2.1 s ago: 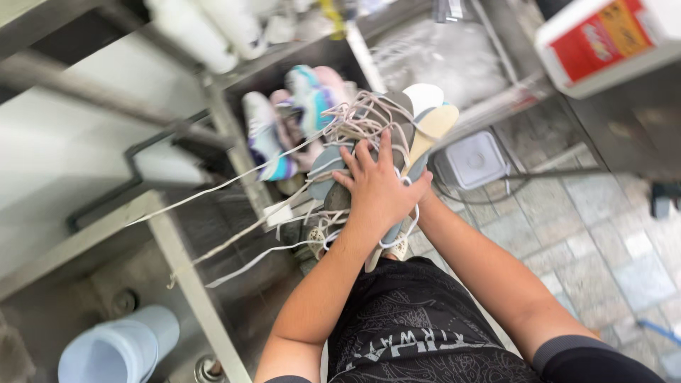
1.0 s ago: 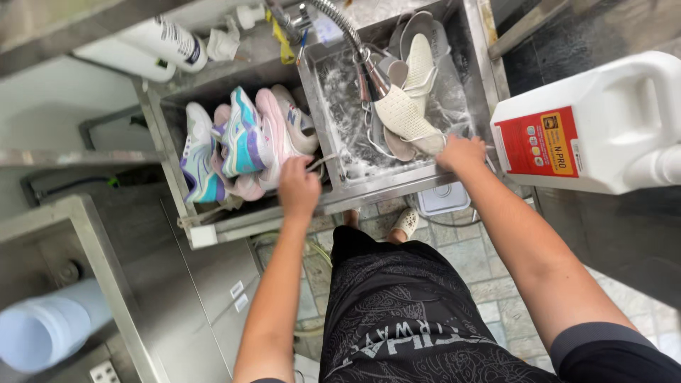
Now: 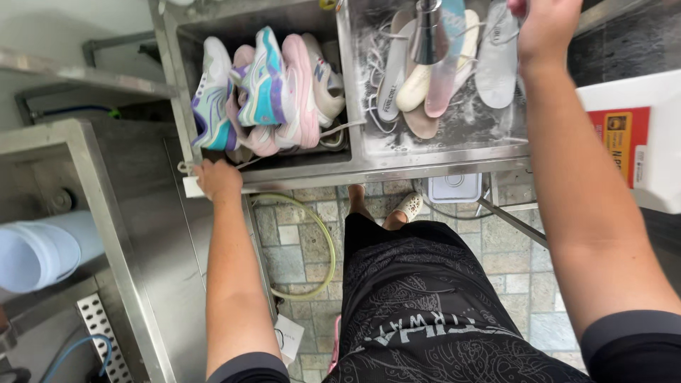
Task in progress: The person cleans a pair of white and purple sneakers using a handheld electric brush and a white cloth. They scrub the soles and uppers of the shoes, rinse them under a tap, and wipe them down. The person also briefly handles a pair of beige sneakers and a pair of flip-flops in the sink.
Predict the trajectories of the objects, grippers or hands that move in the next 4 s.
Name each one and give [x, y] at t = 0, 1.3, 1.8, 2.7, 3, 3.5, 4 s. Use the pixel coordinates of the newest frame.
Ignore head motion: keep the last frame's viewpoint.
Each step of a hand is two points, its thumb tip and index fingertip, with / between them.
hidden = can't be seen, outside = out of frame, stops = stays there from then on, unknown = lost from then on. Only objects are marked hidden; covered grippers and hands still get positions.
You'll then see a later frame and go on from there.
bundle of insoles and shoelaces: [438, 69] [450, 74] [461, 75] [445, 73] [435, 79] [449, 59] [449, 59]
left hand: [229, 170]/[224, 167] [435, 118]/[426, 70] [425, 124]/[435, 68] [401, 113]/[399, 99] [380, 80]/[381, 76] outside [408, 45]/[407, 39]
right hand: outside/[520, 3] [452, 139]/[460, 109] [445, 149]/[459, 118] [430, 111]/[456, 69] [420, 120]/[434, 79] [420, 69]/[412, 67] [423, 43]/[416, 43]

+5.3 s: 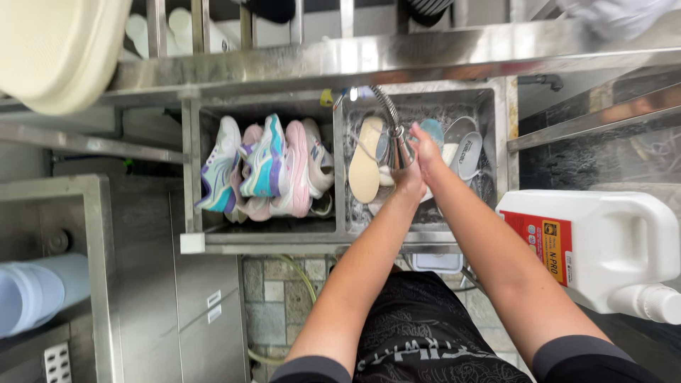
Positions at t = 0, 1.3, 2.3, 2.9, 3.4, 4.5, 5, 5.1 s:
left hand: [402, 137]/[411, 139] [392, 115]/[400, 111] [407, 144]/[427, 142] [398, 137]/[408, 148] [385, 138]/[393, 138] [414, 133]/[416, 136] [408, 140]/[417, 152] [398, 150]/[411, 155]
right hand: [417, 126]/[404, 129] [394, 140]/[394, 135] [421, 133]/[423, 120] [421, 149]/[406, 148] [409, 153]/[402, 152] [393, 155]/[410, 137] [425, 151]/[416, 147] [424, 152]/[411, 151]

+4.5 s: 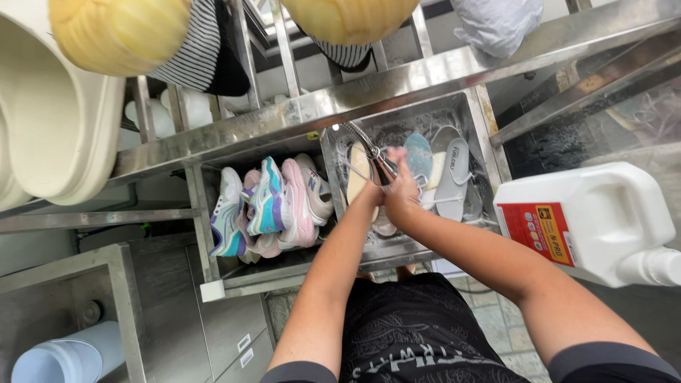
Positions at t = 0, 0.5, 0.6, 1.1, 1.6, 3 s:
left hand: [398, 149]/[401, 151] [394, 156]/[405, 166] [388, 167]/[401, 169] [344, 128]/[350, 127] [354, 119]/[348, 112] outside
right hand: [382, 174]/[394, 154] [413, 163]/[404, 162] [412, 165]/[399, 166] [398, 179]/[389, 172] [380, 210]/[393, 209] outside

